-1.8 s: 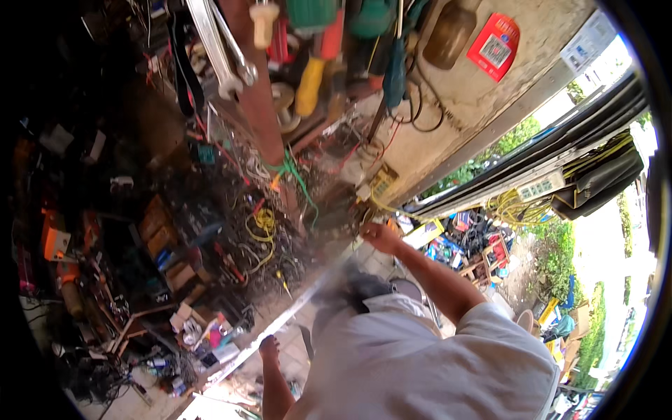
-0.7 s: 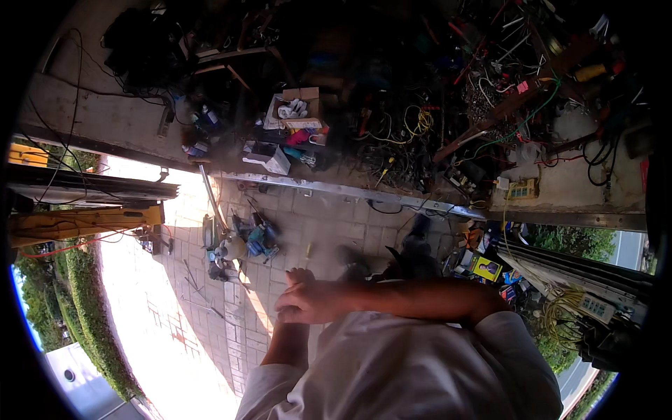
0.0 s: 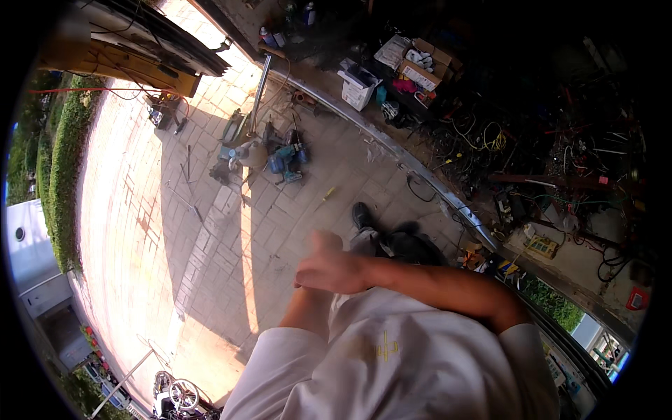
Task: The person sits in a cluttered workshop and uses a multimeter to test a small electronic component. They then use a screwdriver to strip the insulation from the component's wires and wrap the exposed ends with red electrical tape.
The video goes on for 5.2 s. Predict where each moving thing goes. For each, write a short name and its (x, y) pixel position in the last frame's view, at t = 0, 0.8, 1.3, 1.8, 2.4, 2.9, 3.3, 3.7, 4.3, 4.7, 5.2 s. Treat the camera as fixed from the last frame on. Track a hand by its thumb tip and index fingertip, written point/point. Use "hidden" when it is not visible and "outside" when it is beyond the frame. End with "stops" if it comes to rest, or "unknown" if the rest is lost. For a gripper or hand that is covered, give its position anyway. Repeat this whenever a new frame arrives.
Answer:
red electrical tape roll: hidden hidden hidden hidden hidden (632, 230) hidden hidden hidden (636, 227) (604, 251)
left hand: (335, 247)/(331, 246) (365, 205)/(364, 205) (386, 166)/(387, 169) (627, 163)/(631, 153) (629, 185)/(643, 169) (637, 195)/(645, 202) (634, 175)/(639, 178) (627, 156)/(630, 155) (624, 153)/(626, 150) (624, 154)/(625, 150) (626, 134)/(624, 125)
right hand: (299, 284)/(306, 286) (451, 252)/(446, 261) (537, 220)/(533, 218) (623, 241)/(628, 240) (617, 246)/(623, 242) (621, 237)/(627, 235) (627, 217)/(633, 209) (628, 212)/(634, 207) (632, 213)/(633, 209) (635, 236)/(633, 229) (600, 259)/(599, 245)

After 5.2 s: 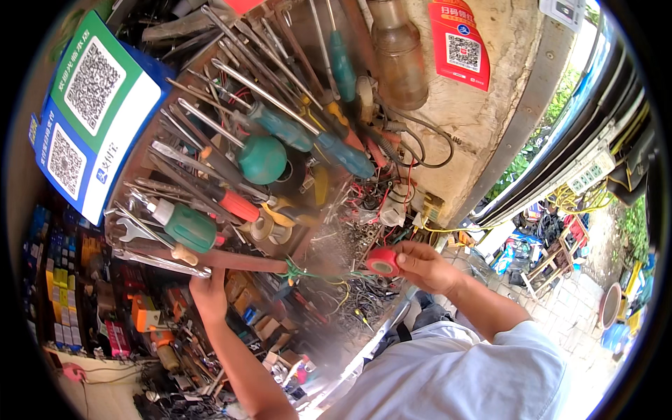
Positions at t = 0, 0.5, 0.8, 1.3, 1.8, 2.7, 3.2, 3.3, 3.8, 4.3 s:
red electrical tape roll: (382, 262) (354, 348) (376, 371) (392, 363) (406, 338) hidden hidden hidden (432, 314) hidden
left hand: (216, 265)/(211, 256) (376, 354)/(342, 330) (374, 375)/(371, 358) (397, 367)/(392, 355) (412, 338)/(407, 335) (424, 310)/(417, 308) (434, 323)/(426, 319) (437, 324)/(429, 321) (436, 317)/(433, 314) (423, 327)/(415, 321)
right hand: (398, 259)/(380, 255) (374, 348)/(365, 345) (395, 375)/(386, 368) (407, 364)/(404, 358) (414, 251)/(411, 244) (436, 304)/(432, 298) (449, 306)/(446, 301) (451, 306)/(450, 300) (448, 294)/(447, 290) (428, 311)/(425, 310)

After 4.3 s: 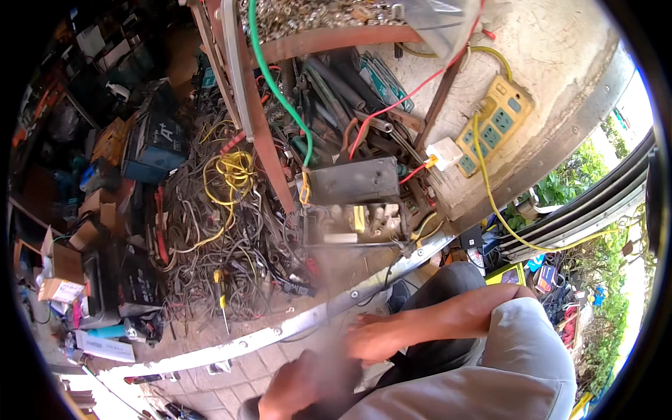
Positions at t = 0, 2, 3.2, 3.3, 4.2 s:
yellow and black cutting pliers: (425, 228) (469, 254) (431, 231) (427, 234) hidden
left hand: (344, 387)/(331, 364) (348, 284)/(337, 274) (398, 240)/(403, 230) (399, 240)/(403, 230) (391, 250)/(402, 238)
right hand: (366, 355)/(361, 350) (476, 232)/(455, 232) (430, 240)/(436, 230) (431, 238)/(437, 229) (411, 243)/(424, 246)

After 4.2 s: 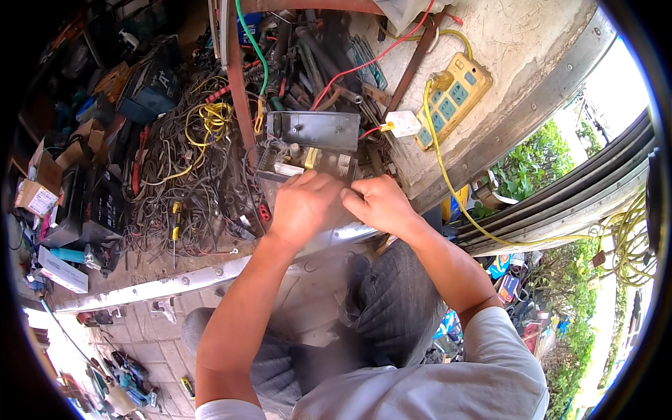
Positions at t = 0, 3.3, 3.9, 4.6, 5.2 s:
black cable with plug: hidden hidden hidden (478, 285) (204, 319)
left hand: (325, 198)/(337, 187) (227, 147)/(241, 133) (197, 247)/(192, 237) (465, 280)/(451, 288) (116, 279)/(149, 257)
right hand: (345, 193)/(360, 201) (495, 315)/(497, 315) (515, 323)/(519, 322) (499, 290)/(508, 281) (411, 222)/(404, 211)

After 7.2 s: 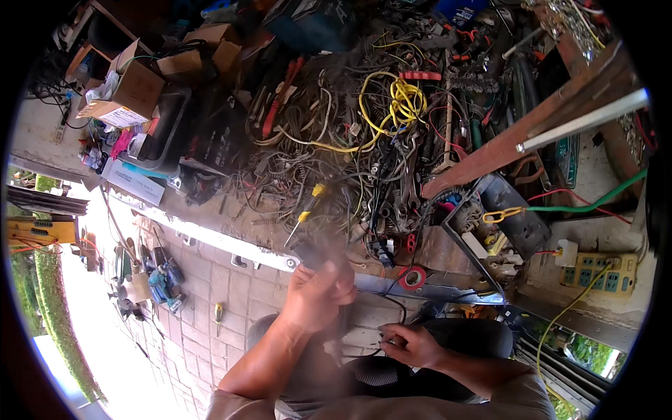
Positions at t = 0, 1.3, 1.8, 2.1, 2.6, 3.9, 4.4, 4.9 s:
teal multimeter: hidden hidden hidden hidden hidden (513, 319) (518, 277) (502, 255)
black cable with plug: (311, 257) hidden hidden hidden hidden (283, 300) (367, 337) (380, 359)
red and black test probes: hidden hidden hidden hidden hidden (312, 286) (407, 329) (410, 352)
left hand: (329, 263)/(339, 261) (148, 282)/(152, 284) (140, 340)/(141, 344) (130, 312)/(136, 324) unknown

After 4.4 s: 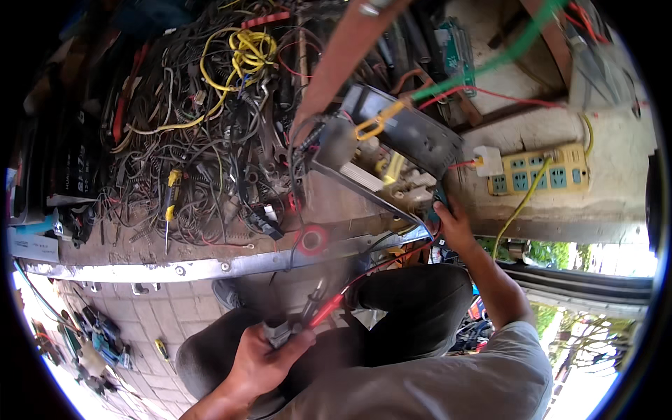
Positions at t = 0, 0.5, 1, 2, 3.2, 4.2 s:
teal multimeter: (437, 205) (410, 187) (422, 204) stops
black cable with plug: (278, 332) (305, 352) (350, 307) (293, 321) (311, 343) (349, 337)
red and black test probes: (320, 307) (337, 332) (381, 285) (416, 328) (415, 342) (409, 345)
left hand: (311, 337)/(309, 335) (337, 352)/(335, 346) (378, 312)/(376, 292) (324, 330)/(327, 317) (349, 342)/(344, 327) (348, 344)/(354, 330)
right hand: (436, 204)/(432, 199) (403, 202)/(414, 196) (391, 308)/(378, 289) (413, 333)/(388, 331) (390, 346)/(389, 344) (386, 351)/(389, 349)

